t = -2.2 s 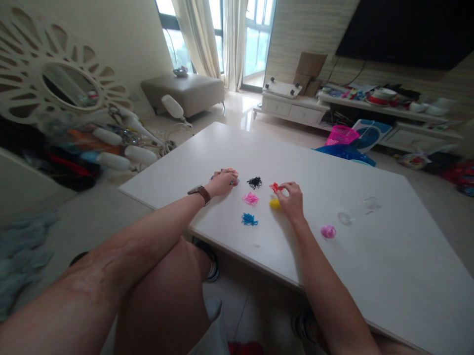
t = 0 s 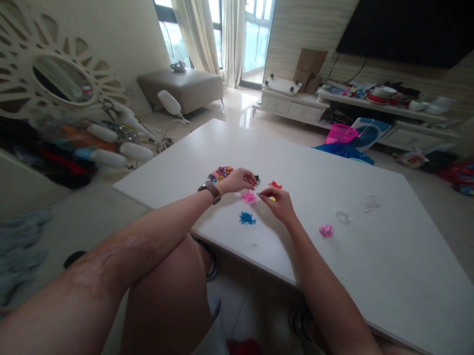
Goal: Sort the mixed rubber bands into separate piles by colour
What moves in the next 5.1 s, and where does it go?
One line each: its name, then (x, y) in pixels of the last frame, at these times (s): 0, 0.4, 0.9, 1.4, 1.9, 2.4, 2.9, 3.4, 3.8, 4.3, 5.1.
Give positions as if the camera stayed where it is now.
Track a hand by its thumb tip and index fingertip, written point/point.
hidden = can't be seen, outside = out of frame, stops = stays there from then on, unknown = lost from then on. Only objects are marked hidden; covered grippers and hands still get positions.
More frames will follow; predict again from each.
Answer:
blue rubber band: (258, 193) (248, 216) hidden hidden hidden hidden hidden hidden hidden hidden hidden
red rubber band: hidden hidden hidden hidden hidden (257, 187) (255, 188) (257, 189) (278, 184) hidden hidden
left hand: (255, 189)/(256, 185) (252, 189)/(253, 185) (256, 192)/(256, 188) (256, 192)/(257, 189) (254, 186)/(254, 184) (257, 191)/(256, 185) (259, 192)/(256, 186) (257, 191)/(258, 187) (241, 174)/(243, 171) (223, 169)/(226, 167) (227, 182)/(230, 176)
right hand: (259, 196)/(259, 197) (247, 219)/(247, 219) (259, 196)/(258, 193) (256, 197)/(253, 194) (256, 199)/(252, 197) (259, 195)/(255, 194) (255, 197)/(252, 192) (257, 194)/(255, 190) (280, 187)/(279, 182) (278, 188)/(278, 188) (276, 190)/(275, 190)

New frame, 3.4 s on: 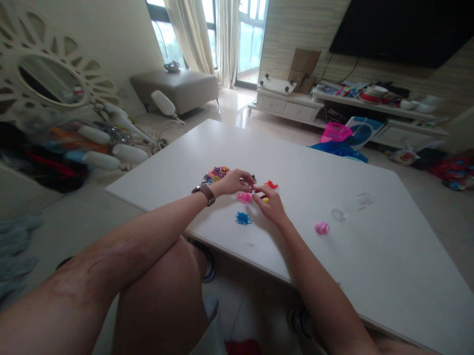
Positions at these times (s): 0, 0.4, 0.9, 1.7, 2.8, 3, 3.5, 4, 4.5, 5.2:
red rubber band: (253, 188) (274, 183) hidden hidden hidden hidden hidden hidden hidden hidden
blue rubber band: hidden hidden hidden hidden hidden hidden (250, 184) (253, 187) (255, 196) (246, 211)
left hand: (254, 191)/(254, 186) (237, 174)/(239, 171) (218, 170)/(222, 167) (223, 183)/(226, 176) (223, 171)/(218, 167) (229, 174)/(222, 168) (251, 188)/(250, 178) (255, 191)/(256, 181) (242, 195)/(245, 191) (238, 189)/(241, 187)
right hand: (254, 194)/(251, 189) (276, 186)/(275, 182) (274, 188)/(274, 187) (272, 189)/(271, 190) (271, 190)/(269, 191) (270, 190)/(268, 190) (256, 195)/(253, 188) (258, 193)/(253, 189) (256, 197)/(257, 200) (246, 214)/(248, 215)

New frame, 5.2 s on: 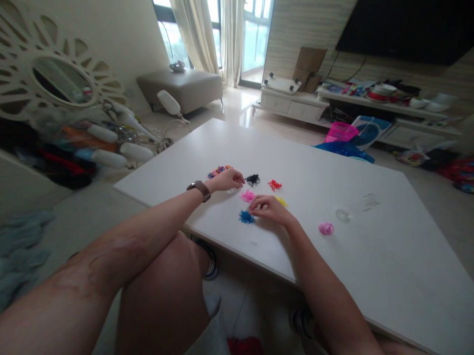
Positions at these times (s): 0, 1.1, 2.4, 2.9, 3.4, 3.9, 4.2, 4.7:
left hand: (241, 188)/(244, 186) (220, 177)/(220, 175) (222, 176)/(216, 170) (211, 184)/(208, 181) (211, 183)/(207, 181) (211, 187)/(211, 182) (212, 184)/(214, 180) (213, 180)/(212, 176)
right hand: (249, 213)/(251, 214) (259, 198)/(256, 200) stops

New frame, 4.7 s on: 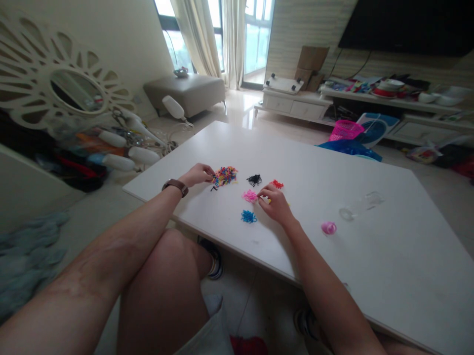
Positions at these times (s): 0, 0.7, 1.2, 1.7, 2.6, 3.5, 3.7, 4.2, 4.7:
pink rubber band: hidden hidden (216, 177) (245, 188) (252, 193) hidden hidden hidden hidden
left hand: (216, 181)/(215, 177) (217, 180)/(212, 176) (221, 176)/(216, 177) (244, 189)/(244, 188) (253, 193)/(252, 192) (256, 192)/(253, 190) (257, 192)/(257, 187) (256, 192)/(260, 186) (259, 190)/(260, 185)
right hand: (260, 198)/(257, 201) (260, 198)/(257, 201) (260, 198)/(257, 201) (260, 198)/(258, 200) (255, 200)/(251, 198) (257, 197)/(252, 192) (257, 197)/(251, 190) (257, 196)/(252, 190) (265, 189)/(260, 189)

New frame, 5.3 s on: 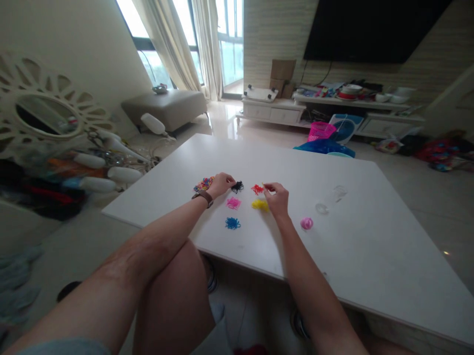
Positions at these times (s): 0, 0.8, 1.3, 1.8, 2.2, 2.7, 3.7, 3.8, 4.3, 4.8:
small clump of mixed rubber bands: hidden hidden hidden (207, 184) (212, 187) (239, 204) (226, 203) (227, 204) (239, 211) (243, 214)
left hand: (235, 183)/(235, 184) (204, 189)/(203, 187) (204, 194)/(204, 192) (207, 185)/(205, 187) (215, 189)/(211, 188) (238, 208)/(238, 202) (229, 206)/(227, 203) (231, 207)/(229, 203) (239, 218)/(242, 210) (241, 219)/(241, 215)
right hand: (265, 188)/(263, 187) (271, 207)/(269, 205) (274, 208)/(271, 205) (275, 209)/(273, 204) (274, 209)/(272, 205) (241, 203)/(241, 203) (273, 203)/(270, 202) (271, 205)/(268, 203) (240, 219)/(236, 210) (245, 216)/(242, 216)

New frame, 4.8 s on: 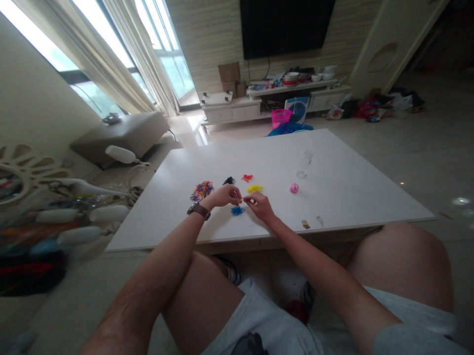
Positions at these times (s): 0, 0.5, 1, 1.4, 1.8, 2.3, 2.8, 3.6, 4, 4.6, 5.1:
left hand: (242, 204)/(241, 202) (237, 203)/(237, 203) (241, 204)/(237, 199) (243, 207)/(238, 201) (241, 207)/(240, 202) (235, 206)/(236, 205) (242, 202)/(243, 199) (236, 207)/(237, 207) (237, 208)/(243, 204) (237, 205)/(239, 203) (199, 189)/(198, 189)
right hand: (245, 200)/(242, 202) (259, 188)/(257, 188) (242, 202)/(239, 198) (242, 205)/(237, 203) (246, 202)/(242, 203) (248, 200)/(245, 201) (246, 200)/(244, 202) (248, 198)/(248, 199) (248, 198)/(248, 199) (262, 187)/(260, 186) (261, 187)/(260, 188)

